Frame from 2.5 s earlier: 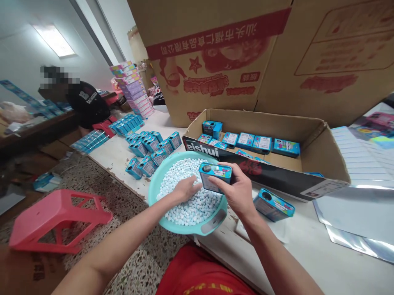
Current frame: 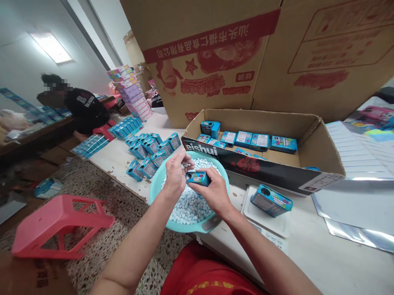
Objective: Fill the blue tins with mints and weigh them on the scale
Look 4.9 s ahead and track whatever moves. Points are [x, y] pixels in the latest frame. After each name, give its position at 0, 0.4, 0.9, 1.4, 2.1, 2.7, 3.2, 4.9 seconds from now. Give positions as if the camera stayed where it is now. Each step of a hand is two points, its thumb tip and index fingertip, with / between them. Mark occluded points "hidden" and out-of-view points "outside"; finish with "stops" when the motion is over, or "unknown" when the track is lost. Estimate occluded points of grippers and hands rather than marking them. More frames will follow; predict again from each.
blue mint tin: [271, 202] [271, 202] [271, 202] [271, 202] [271, 202] [271, 202] [271, 202] [200, 145]
blue mint tin: [197, 179] [198, 179] [213, 190] [361, 246] [341, 244] [339, 241] [339, 241] hidden
handful of white mints: [185, 167] [185, 166] [176, 166] [174, 175] hidden hidden hidden hidden
left hand: [186, 148]/[187, 158] [185, 147]/[188, 157] [178, 154]/[176, 158] [179, 172]/[178, 170] [199, 184]/[197, 182] [266, 188]/[275, 194] [265, 182]/[274, 184] [199, 151]/[194, 145]
right hand: [190, 183]/[195, 173] [191, 183]/[195, 173] [208, 195]/[214, 180] [357, 238]/[388, 243] [335, 239]/[357, 242] [336, 237]/[353, 240] [335, 237]/[354, 240] unknown

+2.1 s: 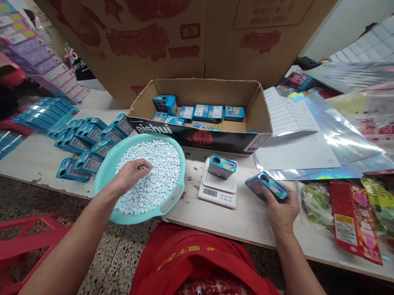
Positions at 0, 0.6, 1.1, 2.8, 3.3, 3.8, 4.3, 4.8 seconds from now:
blue mint tin: [222, 167] [222, 167] [222, 167] [141, 126] [64, 148] [73, 141] hidden hidden
blue mint tin: [267, 187] [266, 186] [266, 185] hidden [225, 176] [224, 172] stops
left hand: [152, 170]/[151, 169] [214, 159]/[222, 163] [213, 154]/[219, 154] [139, 134]/[132, 128] [72, 148]/[56, 146] [94, 141]/[85, 148] [151, 182]/[151, 173] [131, 163]/[134, 168]

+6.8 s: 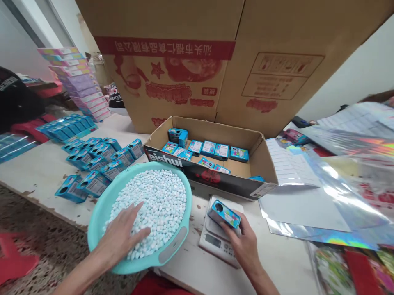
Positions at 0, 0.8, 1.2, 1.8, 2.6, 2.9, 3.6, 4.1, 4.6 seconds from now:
blue mint tin: hidden [219, 167] [231, 145] [170, 200] [153, 206] [162, 202] [155, 203] stops
handful of white mints: hidden hidden [135, 209] [131, 205] [131, 211] [127, 200] [132, 194] [132, 198] hidden
left hand: [143, 230]/[141, 208] [151, 215]/[154, 206] [144, 193]/[143, 193] [132, 190]/[130, 193] [137, 190]/[134, 194] [133, 180]/[131, 183] [132, 169]/[130, 175] [132, 171]/[133, 182] [130, 174]/[132, 184]
right hand: [225, 222]/[230, 211] [219, 174]/[224, 168] [233, 140]/[235, 136] [175, 183]/[178, 181] [152, 217]/[157, 201] [153, 204]/[163, 194] [150, 209]/[154, 201] [151, 211]/[154, 204] [154, 212]/[155, 203]

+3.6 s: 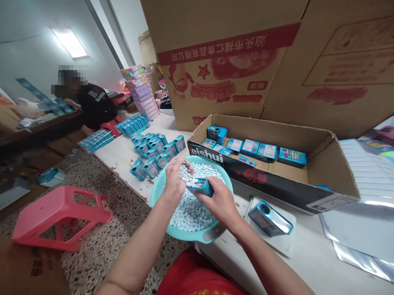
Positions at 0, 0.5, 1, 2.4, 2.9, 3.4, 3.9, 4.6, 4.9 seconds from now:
left hand: [188, 154]/[184, 160] [188, 156]/[187, 165] [188, 158]/[188, 167] [187, 158]/[183, 161] [191, 157]/[185, 162] [194, 155]/[190, 163] [193, 153]/[190, 164] [195, 156]/[193, 166] [187, 151]/[188, 160]

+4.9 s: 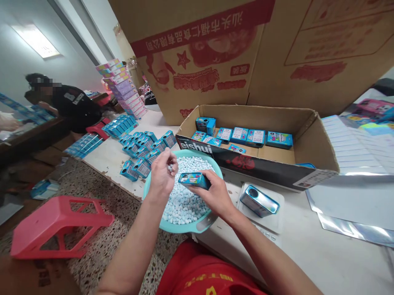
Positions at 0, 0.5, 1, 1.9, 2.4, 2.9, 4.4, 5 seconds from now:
blue mint tin: [259, 202] [259, 202] [259, 202] [259, 202] [259, 202] [259, 202] [141, 179] [143, 167]
blue mint tin: [193, 180] [229, 190] [350, 237] [325, 240] [326, 239] [328, 240] [301, 214] [274, 199]
handful of white mints: [171, 168] [180, 181] [187, 179] hidden hidden hidden hidden hidden
left hand: [170, 148]/[173, 156] [181, 173]/[181, 170] [192, 181]/[191, 175] [253, 188]/[263, 193] [252, 188]/[266, 193] [226, 173]/[226, 174] [138, 181]/[137, 183] [159, 176]/[158, 175]
right hand: [190, 186]/[194, 178] [228, 195]/[234, 183] [344, 236]/[372, 236] [337, 258]/[359, 254] [336, 255]/[358, 252] [328, 255]/[352, 252] [288, 210]/[302, 204] [329, 213]/[327, 204]

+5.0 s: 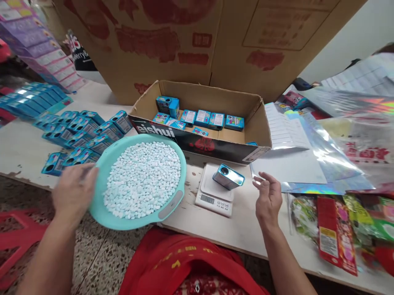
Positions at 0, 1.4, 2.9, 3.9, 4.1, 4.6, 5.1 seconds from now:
blue mint tin: [228, 177] [153, 180] [226, 182] [226, 182] [228, 182] [219, 195] [223, 192]
left hand: [104, 171]/[104, 170] [113, 138]/[127, 157] [151, 187]/[149, 182] [207, 176]/[212, 164] [225, 187]/[231, 176] [189, 169]/[202, 171] [195, 173]/[201, 175]
right hand: [263, 181]/[262, 175] [155, 187]/[157, 175] [251, 195]/[255, 187] [230, 220]/[238, 211] [230, 199]/[245, 186] [219, 199]/[219, 189] [218, 201]/[217, 189]

